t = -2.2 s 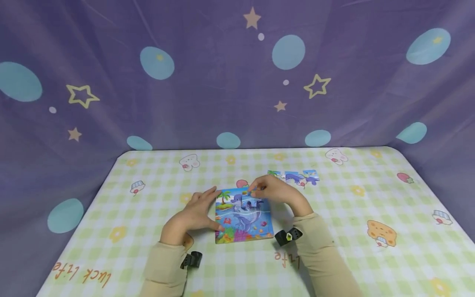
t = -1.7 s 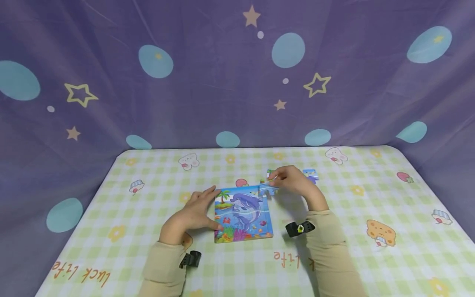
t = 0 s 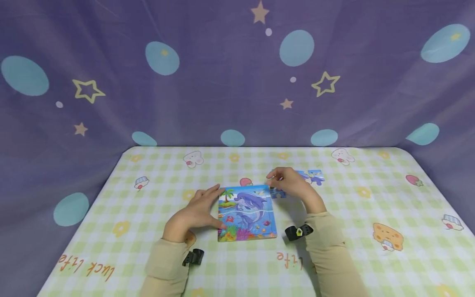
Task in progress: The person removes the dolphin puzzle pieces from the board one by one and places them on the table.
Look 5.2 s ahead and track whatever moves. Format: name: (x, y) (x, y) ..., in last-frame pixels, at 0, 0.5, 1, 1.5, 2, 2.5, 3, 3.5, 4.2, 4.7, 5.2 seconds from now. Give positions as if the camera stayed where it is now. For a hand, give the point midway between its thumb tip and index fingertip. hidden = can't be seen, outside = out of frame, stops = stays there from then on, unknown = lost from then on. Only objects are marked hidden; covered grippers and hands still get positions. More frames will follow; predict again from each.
puzzle piece with dolphin body: (246, 212) (246, 212) (246, 212) (246, 212) (246, 212) (246, 211) (246, 209) (246, 207) (249, 209) (267, 203) (285, 197)
right hand: (262, 181) (247, 190) (240, 201) (242, 206) (242, 207) (242, 207) (242, 206) (242, 203) (247, 201) (265, 196) (282, 188)

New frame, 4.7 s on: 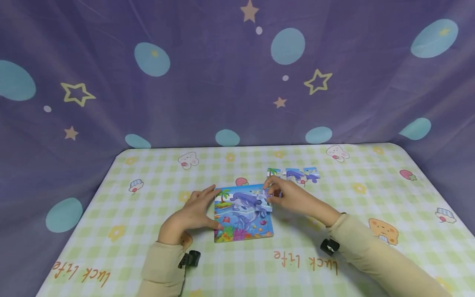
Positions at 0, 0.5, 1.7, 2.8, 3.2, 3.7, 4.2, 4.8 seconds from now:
puzzle piece with dolphin body: (263, 203) (280, 196) (291, 189) hidden hidden (292, 188) stops
right hand: (260, 195) (278, 187) (289, 181) (272, 190) (261, 198) (253, 205) stops

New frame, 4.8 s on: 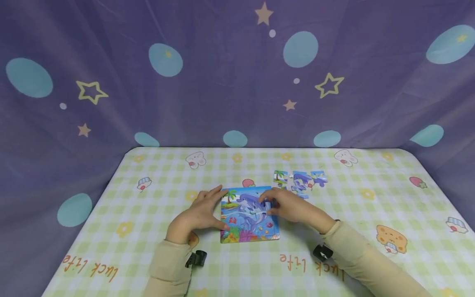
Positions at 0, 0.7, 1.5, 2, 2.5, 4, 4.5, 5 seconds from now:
puzzle piece with blue sea and wave: (267, 208) (268, 209) (270, 208) (283, 197) (298, 193) (321, 194) (322, 193) hidden
right hand: (257, 208) (258, 208) (267, 199) (278, 189) (291, 183) (317, 187) (315, 185) (302, 185)

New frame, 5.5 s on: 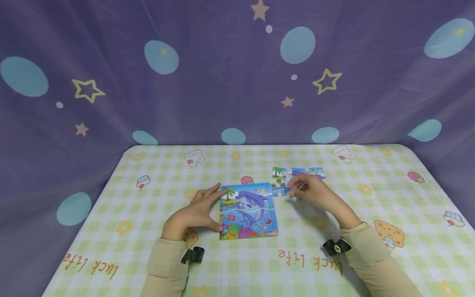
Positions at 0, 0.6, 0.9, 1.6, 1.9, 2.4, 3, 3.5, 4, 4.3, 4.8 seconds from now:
puzzle piece with red fish and green coral: (229, 229) (229, 229) (229, 229) (229, 229) (229, 229) (229, 229) (231, 225) (232, 222) (235, 219) (245, 214) (266, 200)
right hand: (284, 189) (263, 197) (250, 201) (232, 213) (228, 219) (228, 222) (228, 220) (226, 213) (230, 209) (240, 202) (263, 190)

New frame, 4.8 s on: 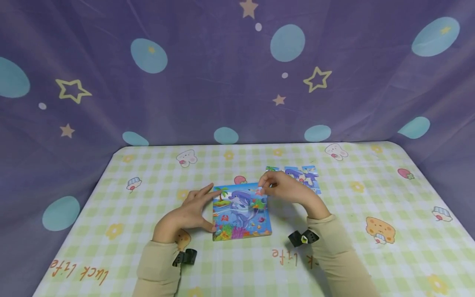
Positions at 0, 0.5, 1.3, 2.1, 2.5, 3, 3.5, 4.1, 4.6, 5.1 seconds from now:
puzzle piece with red fish and green coral: (258, 200) (271, 199) (276, 202) (275, 207) stops
puzzle piece with dolphin tail and purple coral: (241, 230) (241, 230) (241, 230) (241, 230) (241, 230) (241, 230) (241, 230) (240, 228) (244, 225) (264, 219)
right hand: (256, 190) (267, 188) (272, 192) (267, 194) (250, 202) (236, 217) (233, 226) (231, 226) (234, 218) (255, 211)

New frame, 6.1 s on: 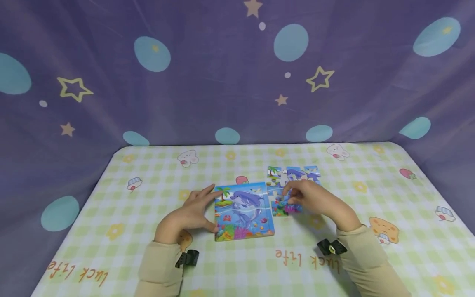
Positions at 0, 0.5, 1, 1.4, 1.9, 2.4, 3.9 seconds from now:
right hand: (281, 199) (288, 203) (289, 204) (289, 201) (283, 198) (265, 208) (252, 220)

